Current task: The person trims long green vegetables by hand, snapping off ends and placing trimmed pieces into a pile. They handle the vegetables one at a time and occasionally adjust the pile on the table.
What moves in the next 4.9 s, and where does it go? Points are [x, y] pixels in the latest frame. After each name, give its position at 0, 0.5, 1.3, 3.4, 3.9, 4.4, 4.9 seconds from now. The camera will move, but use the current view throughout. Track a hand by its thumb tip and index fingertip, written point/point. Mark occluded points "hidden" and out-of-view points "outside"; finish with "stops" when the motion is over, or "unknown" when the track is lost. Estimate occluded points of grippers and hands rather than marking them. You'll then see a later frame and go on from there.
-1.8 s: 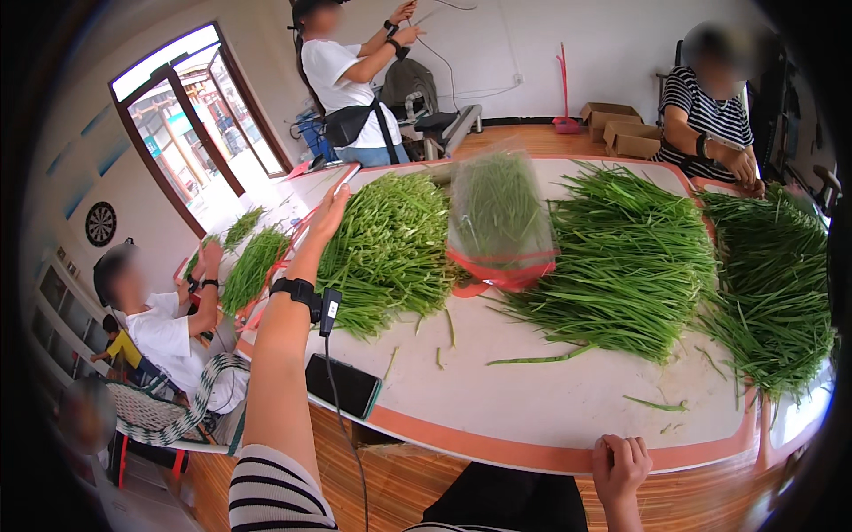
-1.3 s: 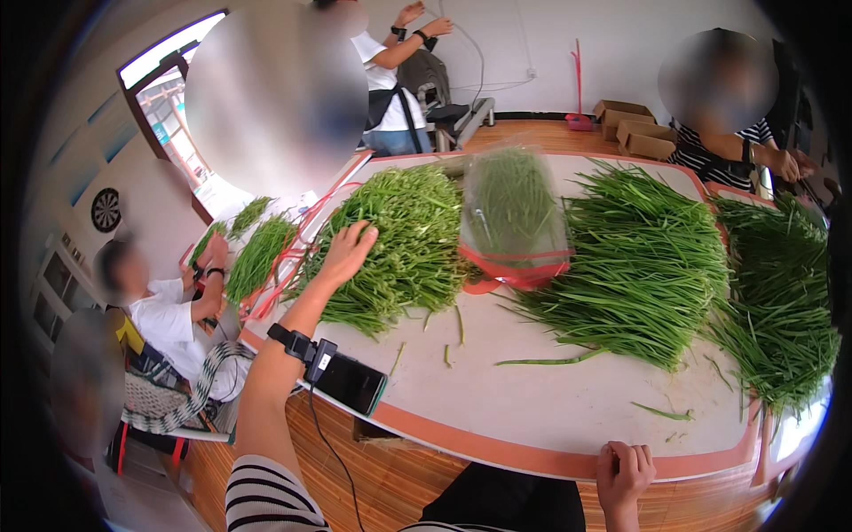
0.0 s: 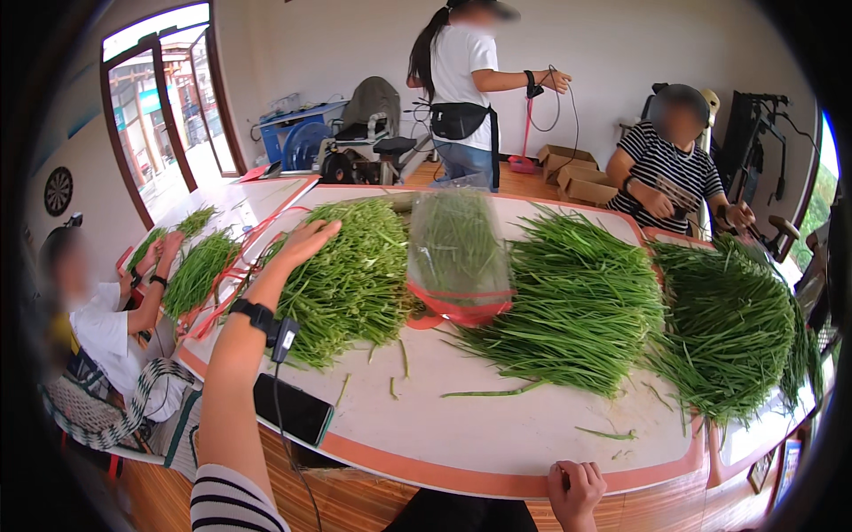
left hand: [337, 228]/[319, 219] [325, 241]/[303, 222] [388, 328]/[393, 293] [389, 458]/[391, 458] [483, 438]/[484, 453] [552, 359]/[558, 375] [525, 382]/[517, 398]
right hand: [558, 467]/[560, 467] [553, 467]/[556, 468] [550, 465]/[554, 467] [594, 470]/[572, 484] [568, 428]/[537, 441] [565, 381]/[557, 383] [572, 369]/[572, 382]

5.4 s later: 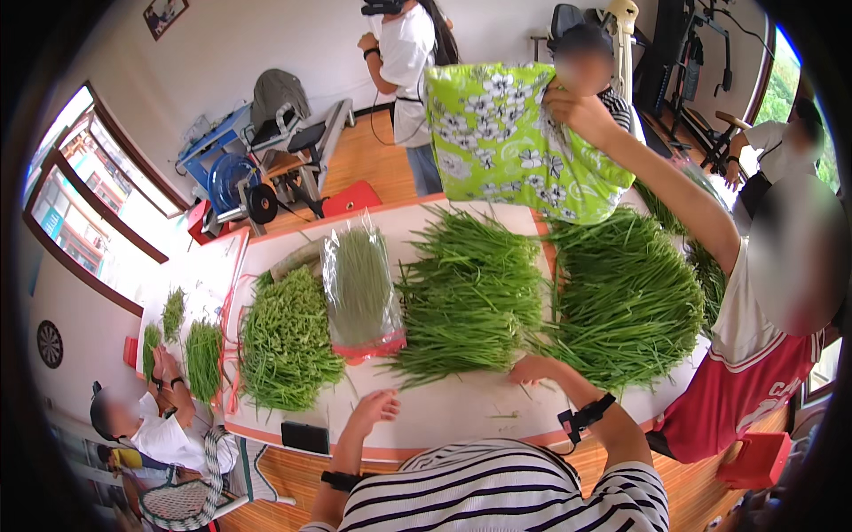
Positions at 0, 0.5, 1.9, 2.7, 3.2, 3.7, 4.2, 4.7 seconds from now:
black cable with clip: hidden hidden hidden [468, 172] [468, 172] [468, 172] [468, 172] [522, 154]
left hand: [388, 393]/[394, 393] [415, 382]/[420, 383] [426, 380]/[433, 378] [418, 404]/[424, 402] [413, 411]/[418, 409] [418, 417]/[422, 416] [427, 363]/[436, 362] [497, 225]/[504, 230]
right hand: [506, 378]/[512, 383] [547, 324]/[547, 327] [494, 345]/[496, 345] [495, 368]/[496, 363] [496, 364]/[500, 361] [531, 350]/[527, 361] [542, 364]/[538, 373] [540, 365]/[533, 376]

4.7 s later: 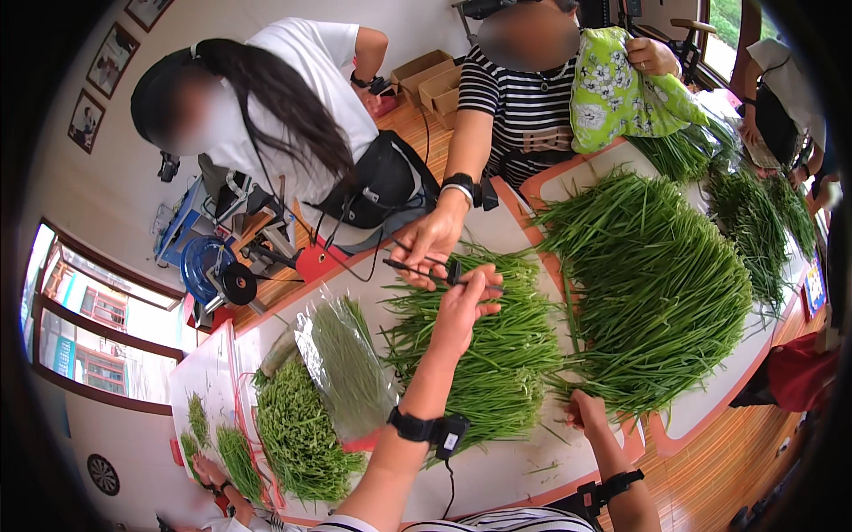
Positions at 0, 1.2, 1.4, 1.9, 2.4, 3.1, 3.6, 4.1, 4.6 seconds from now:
black cable with clip: [453, 273] [286, 304] [257, 306] [233, 134] outside [389, 60] [352, 71] [398, 63] hidden
left hand: [476, 275]/[489, 272] [293, 287]/[310, 281] [260, 280]/[277, 274] [273, 137]/[300, 140] outside [380, 73]/[382, 82] [362, 74]/[364, 85] [406, 204]/[412, 201] [453, 477]/[463, 468]

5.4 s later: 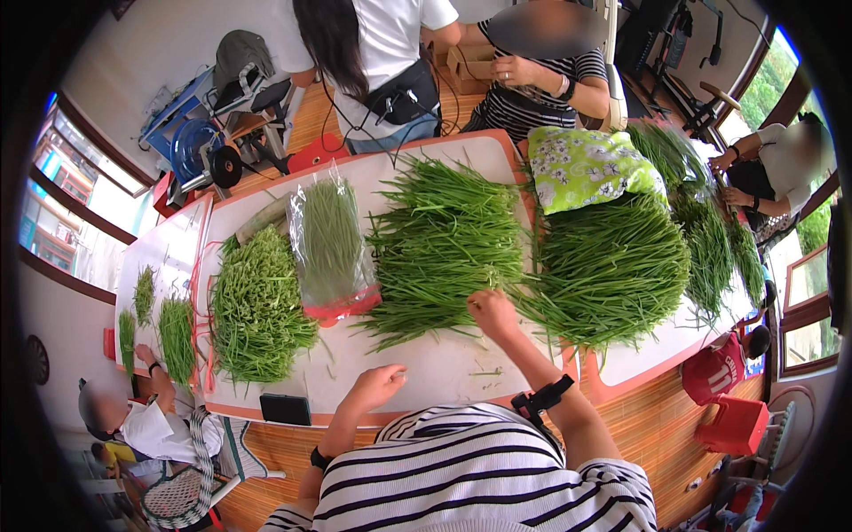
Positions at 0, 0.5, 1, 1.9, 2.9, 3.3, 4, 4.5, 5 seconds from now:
small bunch of green stalks: hidden hidden hidden [398, 356] [385, 397] [374, 381] [382, 397] [382, 393] [383, 368]
left hand: [406, 380]/[404, 370] [409, 379]/[406, 368] [395, 363]/[393, 354] [409, 356]/[410, 333] [408, 367]/[416, 368] [381, 357]/[389, 358] [395, 370]/[403, 372] [398, 368]/[406, 370] [389, 347]/[396, 345]
right hand: [473, 305]/[472, 302] [483, 299]/[485, 298] [503, 296]/[503, 299] [415, 346]/[411, 338] [411, 355]/[419, 354] [467, 326]/[470, 326] [438, 349]/[434, 342] [471, 311]/[473, 310] [437, 344]/[442, 343]

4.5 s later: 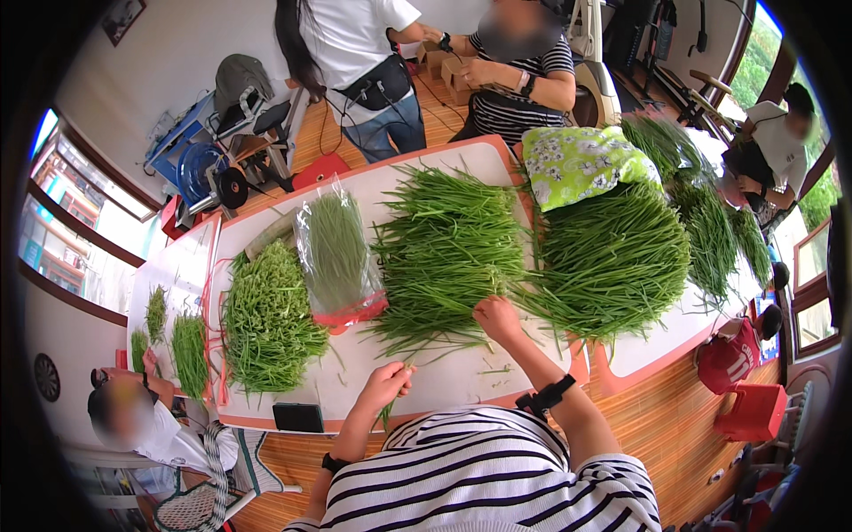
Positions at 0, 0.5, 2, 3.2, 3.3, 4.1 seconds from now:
small bunch of green stalks: [393, 395] [392, 369] [391, 406] [402, 373] [405, 373] [402, 386]
left hand: [407, 370]/[415, 372] [397, 348]/[404, 346] [404, 365]/[414, 368] [408, 346]/[419, 345] [409, 346]/[420, 345] [411, 355]/[421, 363]
right hand: [477, 312]/[479, 311] [444, 344]/[450, 343] [487, 323]/[488, 318] [432, 368]/[429, 360] [429, 367]/[425, 359] [425, 350]/[421, 339]

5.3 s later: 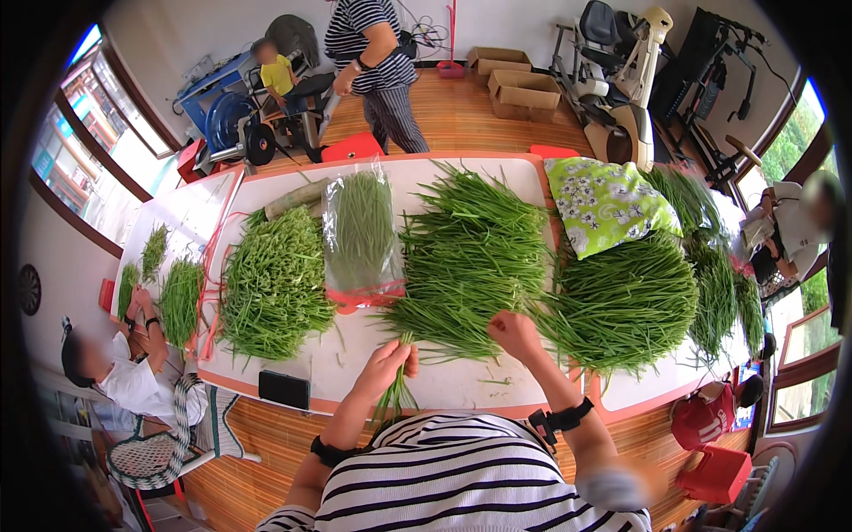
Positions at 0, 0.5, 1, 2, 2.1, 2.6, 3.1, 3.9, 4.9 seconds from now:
small bunch of green stalks: [398, 376] [409, 390] [392, 395] [408, 383] [409, 387] [414, 393] [390, 394] [407, 377] [398, 387]
left hand: [408, 346]/[418, 351] [435, 363]/[438, 374] [415, 373]/[423, 379] [427, 352]/[432, 355] [435, 359]/[438, 363] [442, 378]/[444, 385] [407, 366]/[414, 372] [429, 353]/[430, 357] [415, 359]/[423, 365]
right hand: [485, 333]/[489, 329] [446, 367]/[450, 362] [484, 342]/[486, 338] [450, 383]/[451, 382] [448, 382]/[449, 382] [452, 375]/[454, 375] [499, 347]/[502, 345] [483, 354]/[485, 350] [481, 351]/[483, 348]

